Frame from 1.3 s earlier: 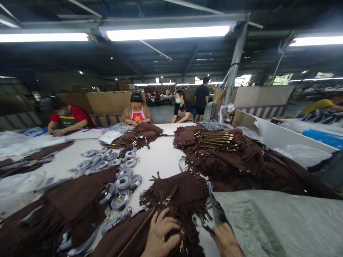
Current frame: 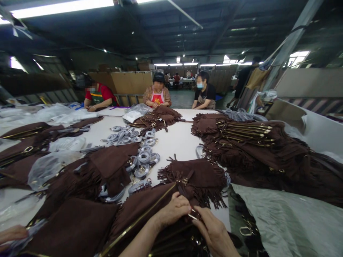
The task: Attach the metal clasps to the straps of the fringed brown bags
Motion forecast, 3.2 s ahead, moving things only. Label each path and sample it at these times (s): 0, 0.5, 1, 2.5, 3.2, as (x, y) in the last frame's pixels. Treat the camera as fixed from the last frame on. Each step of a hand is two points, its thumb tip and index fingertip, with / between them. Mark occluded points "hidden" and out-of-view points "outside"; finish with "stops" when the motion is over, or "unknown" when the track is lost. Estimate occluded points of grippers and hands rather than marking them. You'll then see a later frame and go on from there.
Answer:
dark brown strap with gold clasps: (192, 216) (193, 216) (210, 211) hidden (193, 189)
fringed brown bag with gold zipper: (162, 232) (163, 233) (163, 233) (170, 215) (160, 214)
left hand: (191, 207)/(187, 218) (191, 207)/(187, 216) (205, 222)/(202, 216) (199, 223)/(194, 203) (172, 193)/(173, 180)
right hand: (197, 219)/(192, 210) (198, 219)/(193, 214) (214, 218)/(210, 214) unknown

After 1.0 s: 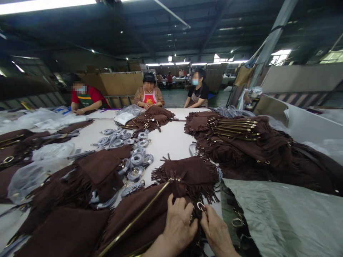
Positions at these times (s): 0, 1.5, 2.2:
dark brown strap with gold clasps: (202, 208) hidden (185, 187)
fringed brown bag with gold zipper: (155, 234) (162, 216) (152, 216)
left hand: (197, 219)/(194, 213) (191, 220)/(186, 201) (164, 194)/(165, 180)

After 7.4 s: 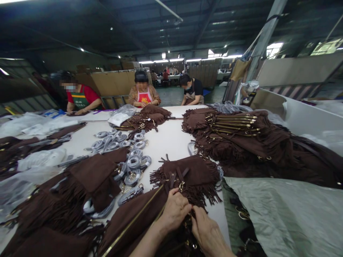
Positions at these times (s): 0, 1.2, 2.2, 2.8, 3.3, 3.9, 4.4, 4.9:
dark brown strap with gold clasps: (190, 216) (201, 211) (198, 206) (193, 196) (189, 193) hidden hidden hidden
fringed brown bag with gold zipper: (166, 238) (161, 242) (160, 240) (157, 238) hidden hidden hidden hidden
left hand: (189, 204)/(186, 213) (191, 211)/(194, 213) (187, 210)/(188, 204) (178, 213)/(187, 209) (178, 211)/(186, 207) (190, 201)/(192, 193) (199, 212)/(195, 199) (200, 213)/(195, 200)
right hand: (194, 217)/(189, 208) (205, 215)/(200, 210) (201, 206)/(199, 205) (197, 195)/(196, 195) (190, 222)/(193, 213) (197, 226)/(192, 222) unknown

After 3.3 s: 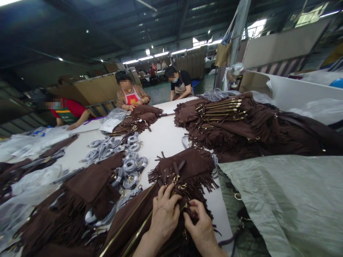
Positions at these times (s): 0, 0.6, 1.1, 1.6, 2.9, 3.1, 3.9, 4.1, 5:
dark brown strap with gold clasps: hidden hidden hidden (230, 207) (193, 205) (191, 206) (204, 201) (201, 204) (193, 198)
fringed brown bag with gold zipper: hidden hidden hidden hidden (165, 238) (165, 239) (167, 236) (165, 236) (163, 230)
left hand: (174, 206)/(181, 201) (184, 194)/(187, 186) (194, 203)/(190, 192) (195, 204)/(190, 193) (188, 196)/(191, 201) (187, 194)/(191, 199) (193, 206)/(191, 203) (198, 222)/(190, 202) (190, 197)/(191, 200)
right hand: (187, 214)/(189, 205) (192, 216)/(188, 214) unknown

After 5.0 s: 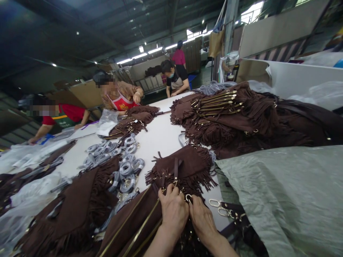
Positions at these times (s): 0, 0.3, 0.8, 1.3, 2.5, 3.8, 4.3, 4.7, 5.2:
dark brown strap with gold clasps: (189, 199) (186, 197) (191, 204) (184, 191) (187, 198) stops
dark brown strap with gold clasps: hidden hidden hidden hidden (232, 197) (184, 223) (183, 223) (203, 218) (191, 216)
fringed brown bag with gold zipper: (156, 237) (155, 235) (153, 237) (150, 238) (149, 246) hidden hidden hidden hidden
left hand: (184, 199)/(186, 202) (183, 199)/(185, 202) (181, 209)/(185, 201) (166, 212)/(178, 195) (186, 229)/(185, 223) (181, 214)/(185, 220) (183, 213)/(185, 220) (187, 229)/(184, 223) (182, 220)/(183, 220)
right hand: (193, 202)/(189, 201) (191, 200)/(187, 199) (192, 207)/(189, 205) (188, 190)/(187, 189) (230, 203)/(224, 199) (184, 228)/(179, 220) (183, 227)/(180, 226) (206, 224)/(203, 224) (195, 221)/(193, 224)

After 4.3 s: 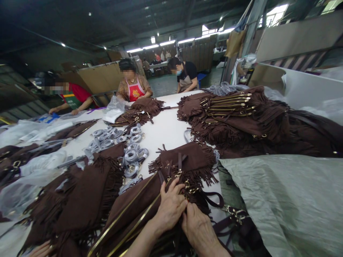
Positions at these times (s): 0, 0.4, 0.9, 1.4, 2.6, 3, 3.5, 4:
dark brown strap with gold clasps: (186, 208) (204, 208) (194, 204) (186, 198) (184, 199) (182, 200) (189, 207) (183, 187)
fringed brown bag with gold zipper: (154, 237) (157, 236) (153, 233) (149, 233) (148, 233) (146, 234) (149, 235) (146, 230)
left hand: (187, 200)/(188, 206) (190, 214)/(188, 209) (186, 206)/(187, 207) (180, 203)/(183, 206) (178, 203)/(181, 207) (177, 203)/(180, 208) (179, 206)/(181, 208) (184, 213)/(190, 208)
right hand: (187, 212)/(184, 211) (207, 213)/(203, 213) (197, 209)/(195, 211) (191, 202)/(189, 205) (192, 206)/(187, 204) (189, 206)/(186, 206) (191, 209)/(192, 208) (194, 175)/(192, 181)

